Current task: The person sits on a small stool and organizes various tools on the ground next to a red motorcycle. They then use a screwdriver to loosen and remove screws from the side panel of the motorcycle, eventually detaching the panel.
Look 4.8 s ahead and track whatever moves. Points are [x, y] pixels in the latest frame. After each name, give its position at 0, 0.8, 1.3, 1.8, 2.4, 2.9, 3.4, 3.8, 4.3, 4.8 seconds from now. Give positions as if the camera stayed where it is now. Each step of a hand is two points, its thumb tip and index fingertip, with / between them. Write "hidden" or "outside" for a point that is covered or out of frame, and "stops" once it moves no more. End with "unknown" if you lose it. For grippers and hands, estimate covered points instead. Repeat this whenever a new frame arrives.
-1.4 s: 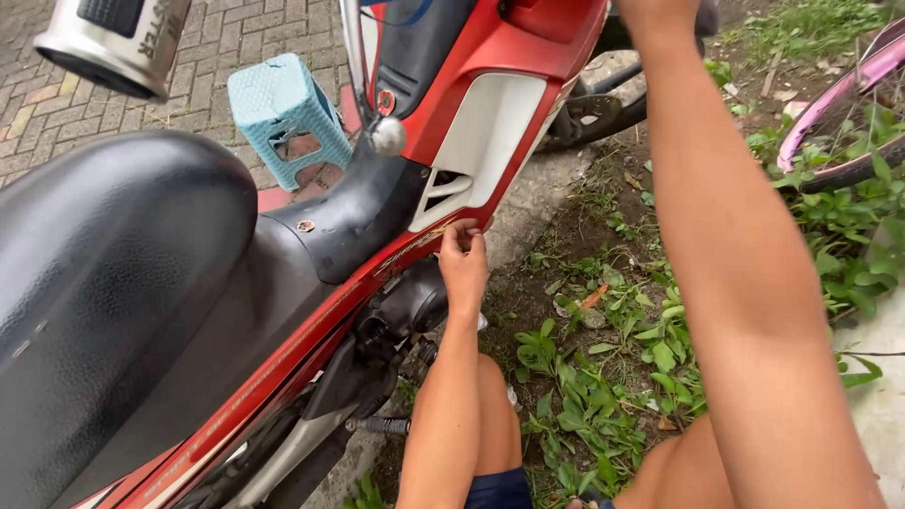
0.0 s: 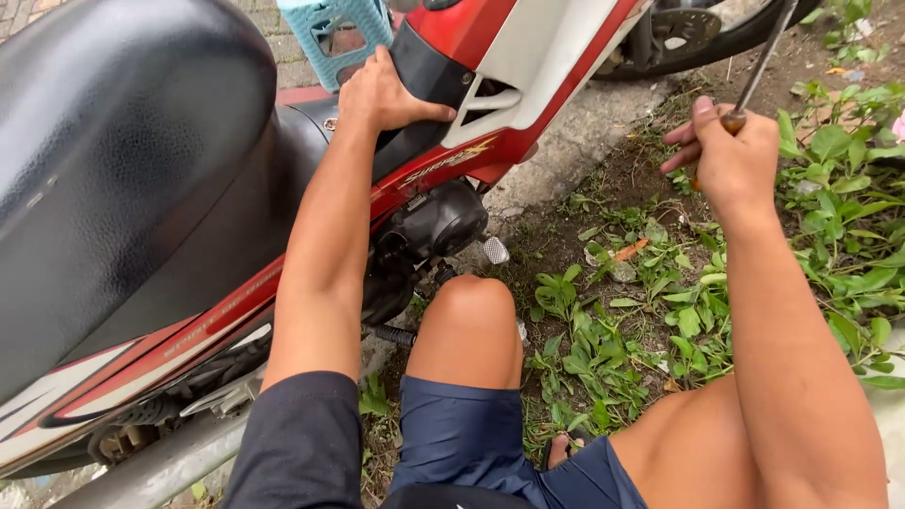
long screwdriver with amber handle: [745, 96] [727, 90] [718, 97] [711, 90] [706, 90] [711, 113] [670, 137] [653, 133] [619, 136] [582, 140]
left hand: [451, 113]/[387, 60] [455, 106]/[389, 45] [412, 143]/[333, 83] [416, 147]/[345, 79] [413, 183]/[367, 85] [411, 182]/[362, 121] [405, 178]/[370, 120] [307, 130]/[315, 132] [320, 132]/[319, 137] [325, 138]/[331, 127]
right hand: [700, 100]/[674, 139] [682, 96]/[660, 131] [675, 92]/[657, 135] [668, 85]/[651, 128] [665, 86]/[649, 130] [673, 102]/[661, 127] [645, 141]/[655, 174] [638, 142]/[662, 175] [619, 158]/[626, 176] [591, 166]/[601, 165]

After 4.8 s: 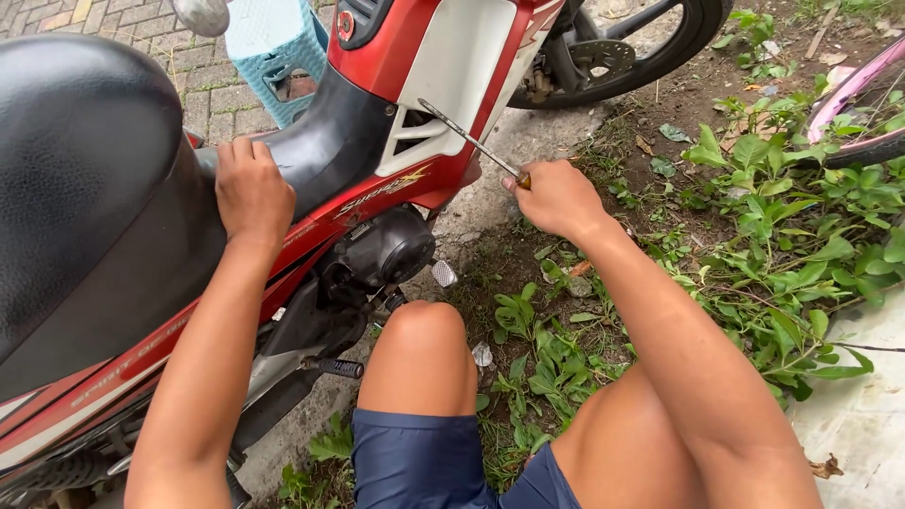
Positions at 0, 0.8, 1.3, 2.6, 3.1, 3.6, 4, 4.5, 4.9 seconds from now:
long screwdriver with amber handle: [501, 163] [508, 145] [511, 157] hidden [469, 214] hidden hidden hidden hidden
left hand: [258, 177]/[264, 166] [281, 164]/[269, 160] [282, 161]/[270, 158] [285, 160]/[270, 155] [287, 161]/[271, 157] [290, 160]/[274, 155] [286, 165]/[268, 154] [276, 167]/[258, 161] [273, 168]/[254, 160]
right hand: [510, 185]/[523, 185] [509, 165]/[527, 164] [511, 175]/[535, 182] [538, 239]/[547, 247] [497, 224]/[499, 225] [539, 228]/[549, 230] [583, 252]/[594, 260] [591, 253]/[590, 259] [588, 257]/[590, 260]

